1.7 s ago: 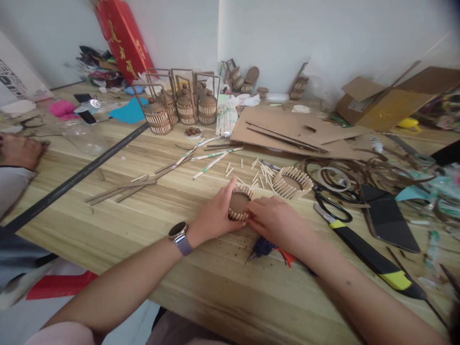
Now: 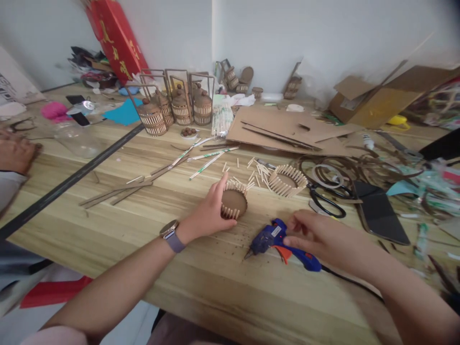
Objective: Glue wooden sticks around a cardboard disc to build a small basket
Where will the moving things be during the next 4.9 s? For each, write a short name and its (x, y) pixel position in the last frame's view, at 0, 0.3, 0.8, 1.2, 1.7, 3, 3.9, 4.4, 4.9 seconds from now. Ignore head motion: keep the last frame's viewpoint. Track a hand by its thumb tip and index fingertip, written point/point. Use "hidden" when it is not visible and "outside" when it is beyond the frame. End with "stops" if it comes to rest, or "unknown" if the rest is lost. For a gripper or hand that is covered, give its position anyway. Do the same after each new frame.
blue hot glue gun: (276, 238) (276, 236) (300, 214) (291, 217) (283, 225) (279, 227) (294, 223) (269, 241) (269, 241)
right hand: (286, 236)/(293, 237) (294, 251)/(289, 245) (289, 228)/(294, 231) (275, 229)/(273, 229) (267, 232)/(261, 225) (266, 232)/(265, 232) (282, 233)/(286, 239) (271, 211)/(265, 208) (259, 194)/(257, 198)

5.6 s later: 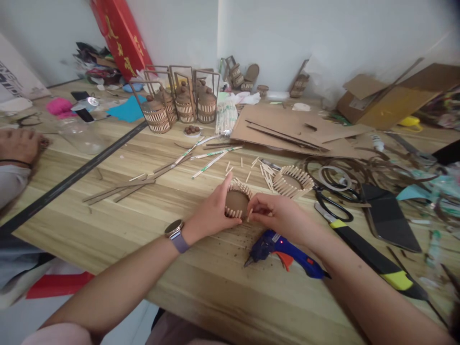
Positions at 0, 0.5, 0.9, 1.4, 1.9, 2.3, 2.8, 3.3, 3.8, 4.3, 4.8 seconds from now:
blue hot glue gun: (277, 244) (277, 244) (277, 244) (277, 244) (277, 244) (277, 244) (278, 242) (293, 228) (296, 215) (288, 223) (285, 225)
right hand: (253, 215)/(250, 215) (246, 216)/(244, 218) (247, 216)/(245, 219) (248, 215)/(246, 218) (248, 215)/(245, 217) (261, 209)/(266, 215) (297, 265)/(291, 253) (301, 243)/(296, 234) (279, 228)/(282, 231) (273, 229)/(266, 225) (272, 230)/(266, 226)

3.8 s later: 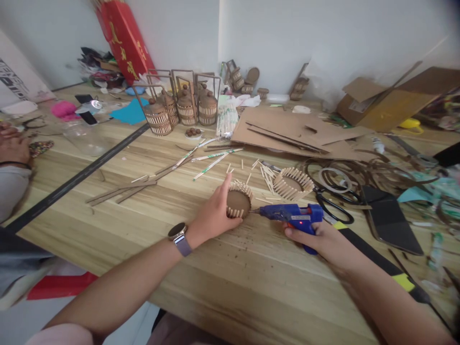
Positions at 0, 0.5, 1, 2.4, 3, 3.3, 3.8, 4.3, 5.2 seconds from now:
blue hot glue gun: (296, 217) (288, 225) (285, 226) (295, 225) (276, 247) stops
short wooden stick: (262, 199) (262, 199) (262, 199) (262, 199) (262, 199) (260, 201) (261, 211) (245, 216) (244, 216)
right hand: (279, 229)/(282, 232) (273, 231)/(266, 227) (272, 232)/(266, 228) (283, 234)/(287, 242) (276, 214)/(283, 221) (265, 201)/(259, 201) (265, 208)/(262, 212) (252, 215)/(247, 217) (247, 215)/(246, 217)

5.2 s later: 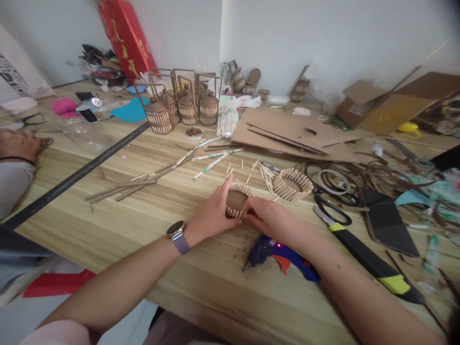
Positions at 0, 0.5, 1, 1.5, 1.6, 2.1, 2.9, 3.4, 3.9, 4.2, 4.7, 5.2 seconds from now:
blue hot glue gun: (274, 249) (274, 249) (274, 249) (275, 245) (276, 245) (297, 228) (289, 231) (284, 232) stops
right hand: (247, 215)/(245, 217) (247, 215)/(244, 216) (266, 222)/(270, 229) (288, 265)/(287, 256) (290, 262)/(287, 256) (292, 246)/(285, 231) (272, 238)/(269, 237) (270, 238)/(268, 237) (267, 237)/(267, 236) (267, 236)/(267, 237) (267, 236)/(268, 238) (267, 236)/(271, 242)

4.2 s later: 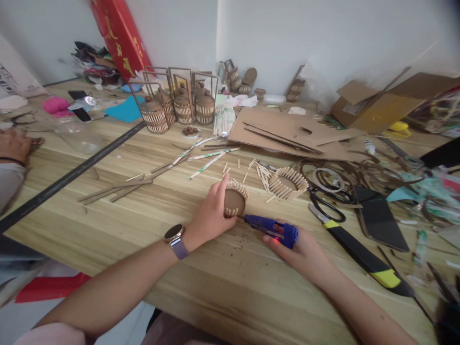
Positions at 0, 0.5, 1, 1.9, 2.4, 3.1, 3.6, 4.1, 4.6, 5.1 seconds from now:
blue hot glue gun: (277, 230) (277, 230) (276, 231) (273, 249) (267, 248) stops
short wooden stick: (270, 198) (270, 198) (270, 198) (270, 198) (266, 199) (246, 215) (239, 214) stops
right hand: (263, 234)/(263, 235) (263, 234)/(264, 236) (263, 234)/(267, 240) (270, 243)/(278, 251) (271, 202)/(262, 201) (251, 211)/(248, 215) (244, 214)/(238, 216) stops

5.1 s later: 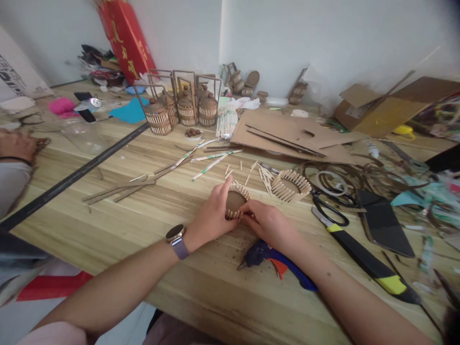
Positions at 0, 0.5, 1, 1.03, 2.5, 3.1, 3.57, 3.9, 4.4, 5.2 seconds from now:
blue hot glue gun: (270, 252) (270, 252) (270, 252) (270, 252) (275, 247) (293, 227) (285, 230) (274, 235) (270, 238) (269, 239)
right hand: (244, 216)/(240, 216) (245, 216)/(239, 216) (244, 216)/(240, 216) (244, 216)/(239, 216) (292, 265)/(291, 260) (279, 239)/(280, 237) (274, 242)/(271, 243) (267, 244)/(270, 251) (263, 245)/(268, 253) (262, 245)/(267, 253)

